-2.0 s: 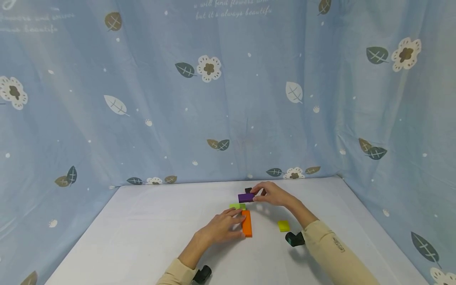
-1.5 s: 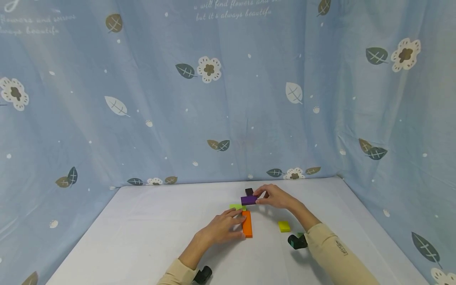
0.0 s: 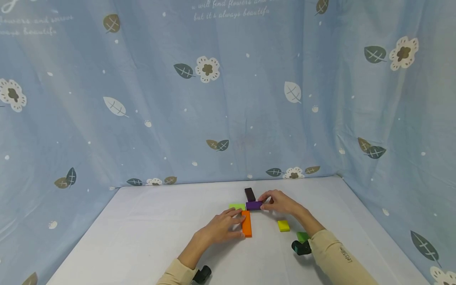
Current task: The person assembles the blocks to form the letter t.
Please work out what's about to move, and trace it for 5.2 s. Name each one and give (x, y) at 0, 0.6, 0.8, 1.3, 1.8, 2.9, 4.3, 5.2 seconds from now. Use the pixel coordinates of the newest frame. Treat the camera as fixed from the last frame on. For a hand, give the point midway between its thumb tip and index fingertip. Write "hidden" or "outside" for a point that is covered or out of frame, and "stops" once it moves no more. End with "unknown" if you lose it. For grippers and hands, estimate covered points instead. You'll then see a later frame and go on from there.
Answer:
right hand: (259, 207) (258, 209) (258, 209) (257, 209) (257, 209) (257, 210) (253, 201) (253, 195)

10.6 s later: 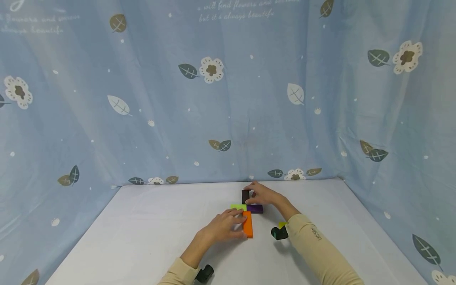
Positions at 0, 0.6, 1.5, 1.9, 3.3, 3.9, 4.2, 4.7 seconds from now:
right hand: (243, 198) (244, 200) (244, 200) (244, 200) (245, 200) (249, 197) (252, 204) (262, 212)

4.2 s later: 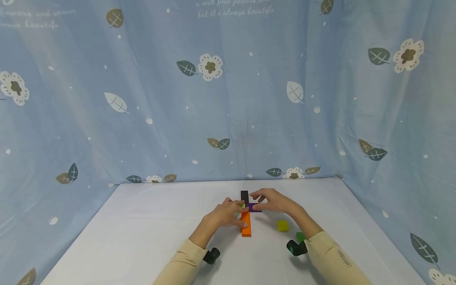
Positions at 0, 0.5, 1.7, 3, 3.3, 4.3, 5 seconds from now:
right hand: (250, 203) (260, 210) (277, 220) (284, 229) stops

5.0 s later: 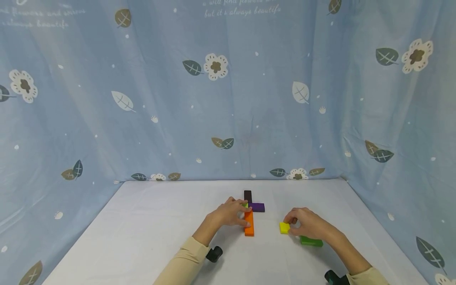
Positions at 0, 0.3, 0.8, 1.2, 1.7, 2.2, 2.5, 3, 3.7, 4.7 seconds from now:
yellow square block: (284, 228) (283, 228) (279, 228) (276, 230) (273, 230) (269, 234) (265, 235) (260, 238) (252, 242) (251, 240)
right hand: (286, 231) (284, 230) (280, 232) (277, 234) (275, 235) (270, 239) (265, 241) (260, 244) (253, 248) (251, 248)

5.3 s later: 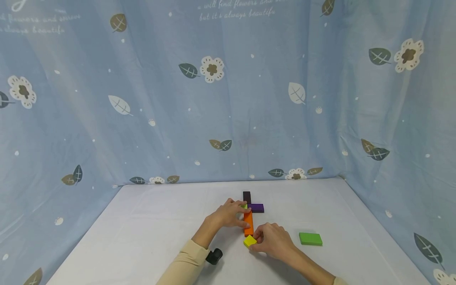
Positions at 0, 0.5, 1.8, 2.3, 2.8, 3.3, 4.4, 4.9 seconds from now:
right hand: (251, 248) (251, 249) (251, 250) (254, 248) (261, 242) (272, 240) (298, 231) (306, 233)

